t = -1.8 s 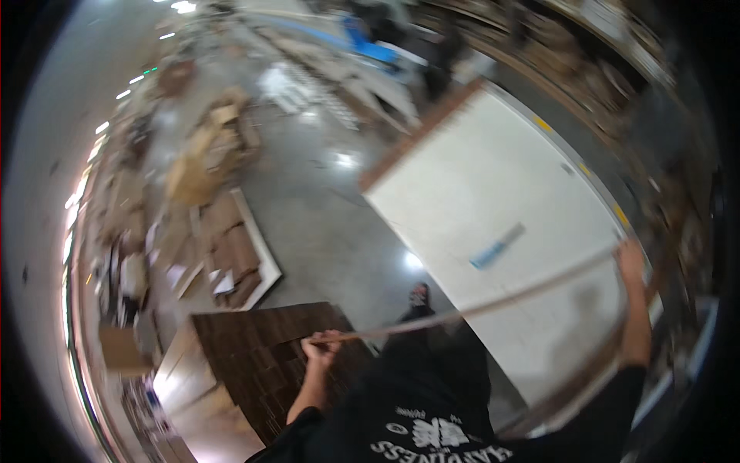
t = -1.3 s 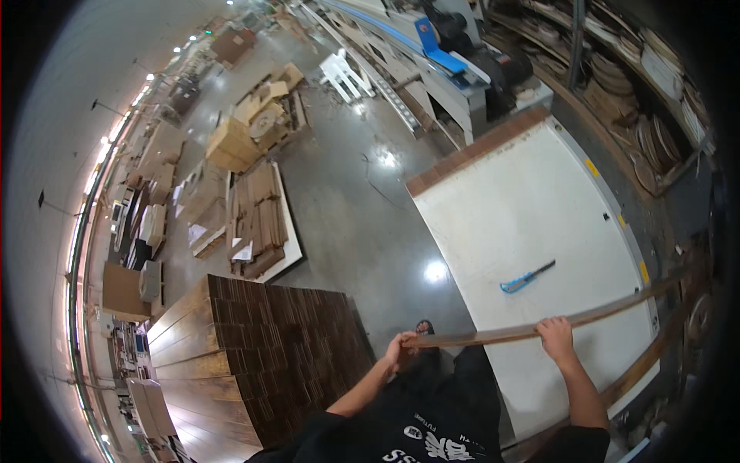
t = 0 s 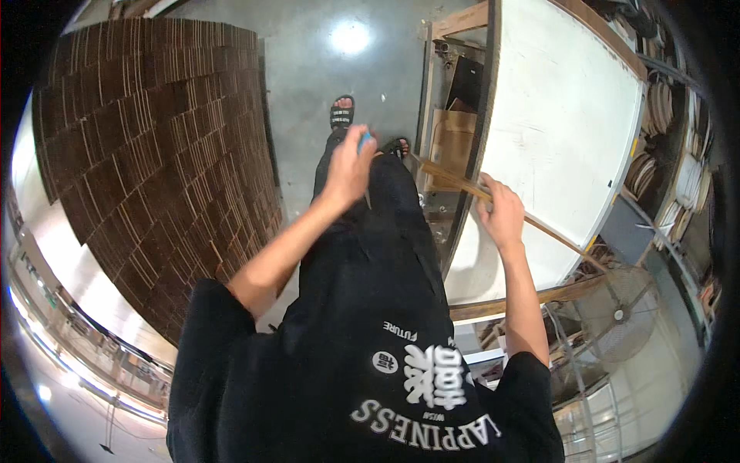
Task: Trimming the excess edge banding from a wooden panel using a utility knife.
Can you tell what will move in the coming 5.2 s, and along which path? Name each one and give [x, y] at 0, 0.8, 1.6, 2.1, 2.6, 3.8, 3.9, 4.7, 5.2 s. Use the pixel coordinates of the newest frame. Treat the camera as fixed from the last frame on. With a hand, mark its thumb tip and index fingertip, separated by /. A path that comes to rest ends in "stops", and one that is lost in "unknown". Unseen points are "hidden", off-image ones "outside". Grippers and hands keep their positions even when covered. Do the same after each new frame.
long narrow brown wooden panel: [480, 193] [473, 193] [463, 191] [490, 160] [493, 175] [487, 174] stops
blue utility knife with black blade: [365, 162] [430, 186] [425, 188] [475, 165] [486, 188] [479, 187] stops
left hand: [371, 140]/[368, 135] [433, 201]/[429, 181] [429, 200]/[426, 179] [477, 178]/[470, 161] [487, 202]/[482, 179] [486, 200]/[476, 185] [486, 201]/[477, 187] [482, 200]/[472, 190] [481, 195]/[469, 187]
right hand: [483, 200]/[483, 176] [477, 200]/[476, 184] [479, 202]/[462, 173] [498, 174]/[492, 153] [497, 186]/[491, 157] stops

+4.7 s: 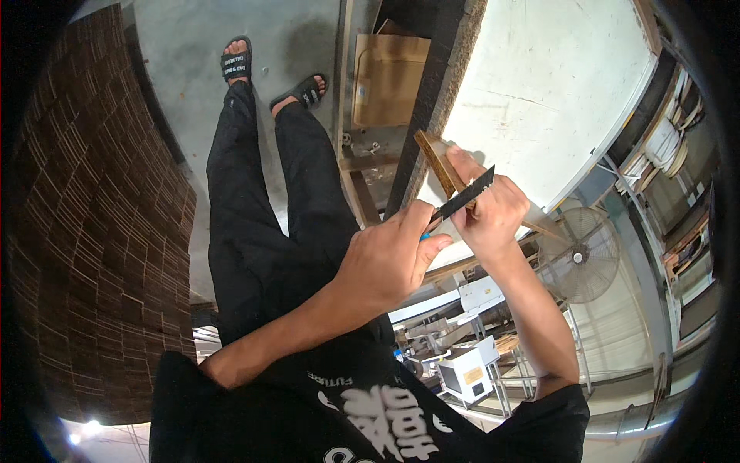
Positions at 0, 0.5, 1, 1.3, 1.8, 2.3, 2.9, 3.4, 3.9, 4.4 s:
blue utility knife with black blade: [435, 220] [440, 208] [431, 214] [432, 209] [444, 196] [435, 199] [428, 205] stops
left hand: [445, 240]/[429, 218] [442, 224]/[424, 209] [438, 228]/[424, 217] [435, 226]/[421, 215] [445, 218]/[444, 224] [439, 218]/[423, 205] [439, 225]/[422, 210] [441, 221]/[421, 206] [443, 217]/[429, 212] [443, 223]/[422, 212]
right hand: [466, 189]/[455, 151] [461, 190]/[457, 154] [461, 188]/[457, 151] [455, 184]/[456, 151] [457, 181]/[458, 152] [458, 183]/[457, 152] [458, 184]/[456, 150] [460, 183]/[462, 165] [458, 180]/[456, 153] [459, 183]/[460, 166]

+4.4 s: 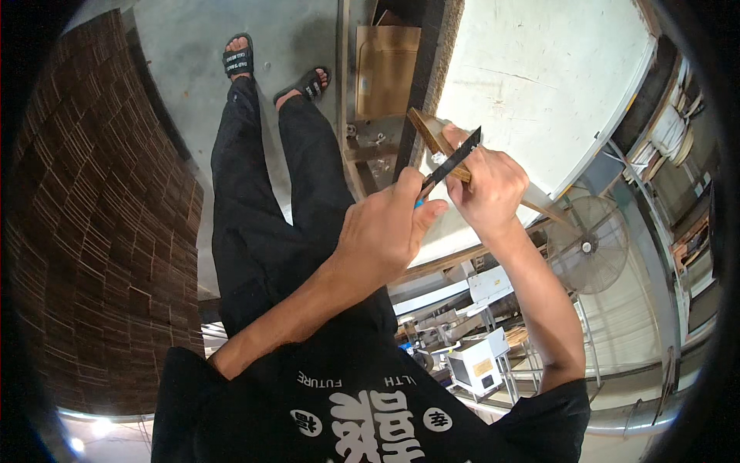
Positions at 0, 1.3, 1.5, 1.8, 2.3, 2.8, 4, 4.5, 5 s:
long narrow brown wooden panel: [444, 147] [451, 155] [450, 155] [442, 144] [452, 142] [453, 144] [453, 149] [461, 147] [455, 150]
blue utility knife with black blade: [428, 185] [441, 173] [431, 181] [427, 177] [426, 160] [435, 173] [431, 164] [432, 159] [431, 153]
left hand: [440, 201]/[419, 192] [449, 184]/[445, 201] [439, 187]/[428, 189] [435, 190]/[414, 183] [425, 175]/[398, 158] [444, 189]/[417, 180] [440, 174]/[415, 170] [444, 177]/[419, 165] [439, 171]/[419, 170]
right hand: [457, 165]/[457, 146] [455, 164]/[453, 133] [457, 165]/[455, 136] [460, 164]/[458, 142] [460, 163]/[456, 127] [461, 164]/[460, 135] [456, 155]/[460, 137] [458, 156]/[463, 136] [455, 154]/[456, 130]

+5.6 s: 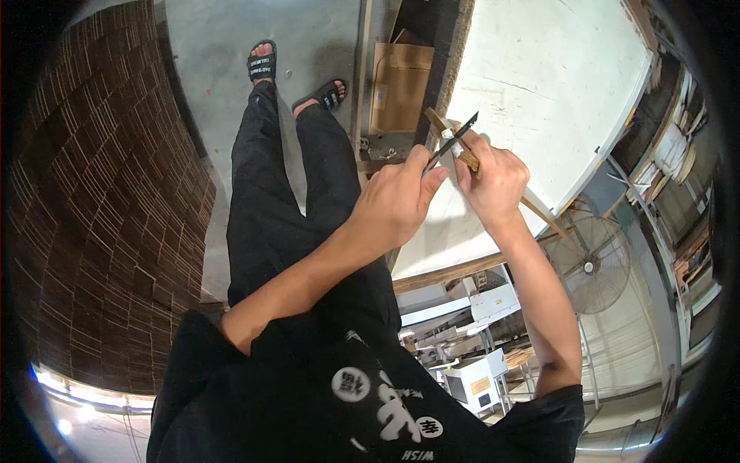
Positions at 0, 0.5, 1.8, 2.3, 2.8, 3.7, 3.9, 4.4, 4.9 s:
long narrow brown wooden panel: [461, 149] [465, 148] [464, 161] [444, 144] [449, 143] [448, 145] [445, 141] [448, 146] [443, 140]
blue utility knife with black blade: [432, 162] [441, 150] [210, 95] [354, 97] [427, 171] [422, 171] [422, 163] [428, 174] [425, 163]
left hand: [445, 173]/[425, 167] [448, 165]/[428, 170] [205, 67]/[211, 79] [352, 95]/[365, 99] [435, 179]/[418, 176] [427, 173]/[412, 183] [425, 164]/[410, 177] [430, 179]/[414, 188] [422, 167]/[410, 172]
right hand: [463, 156]/[464, 131] [466, 156]/[467, 135] [475, 176]/[473, 150] [453, 163]/[451, 132] [459, 174]/[455, 134] [459, 168]/[457, 135] [457, 165]/[457, 142] stops

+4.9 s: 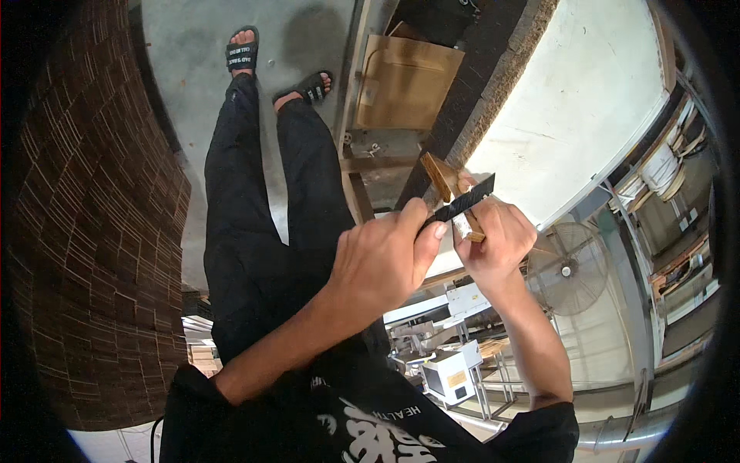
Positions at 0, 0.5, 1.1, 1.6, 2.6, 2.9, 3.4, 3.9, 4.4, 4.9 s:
long narrow brown wooden panel: [453, 189] [460, 201] [454, 189] [458, 194] [458, 205] [459, 201] [456, 203] [456, 208] [463, 202] [532, 236]
blue utility knife with black blade: [434, 220] [407, 198] [427, 213] [433, 225] [426, 212] [434, 202] [424, 208] [414, 184] [448, 163] [436, 190]
left hand: [430, 227]/[415, 228] [402, 210]/[386, 216] [428, 222]/[407, 217] [435, 237]/[412, 236] [428, 222]/[407, 223] [441, 219]/[419, 228] [428, 218]/[409, 223] [410, 203]/[385, 172] [428, 201]/[432, 165] [427, 209]/[428, 183]
right hand: [459, 216]/[469, 198] [468, 217]/[468, 182] [465, 218]/[468, 197] [464, 216]/[470, 188] [467, 214]/[468, 192] [470, 214]/[468, 183] [463, 216]/[467, 187] [466, 218]/[466, 187] [464, 218]/[463, 190] [455, 212]/[459, 192]

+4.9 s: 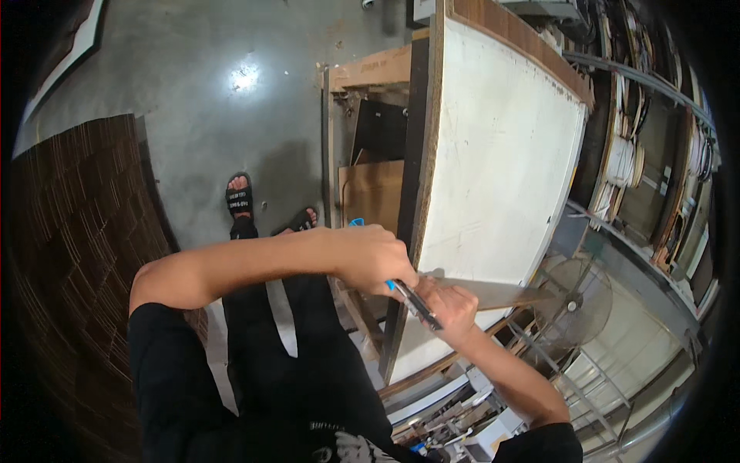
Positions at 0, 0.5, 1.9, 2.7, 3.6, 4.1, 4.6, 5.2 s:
long narrow brown wooden panel: [486, 295] [471, 290] [428, 290] [428, 295] stops
blue utility knife with black blade: [400, 288] [352, 267] [406, 313] [392, 286] [349, 298] [362, 263] [364, 289] [379, 200]
left hand: [396, 302]/[394, 285] [374, 285]/[359, 282] [410, 312]/[398, 320] [396, 291]/[387, 296] [372, 273]/[365, 285] [400, 271]/[394, 261] [360, 259]/[374, 266] [383, 208]/[370, 207]

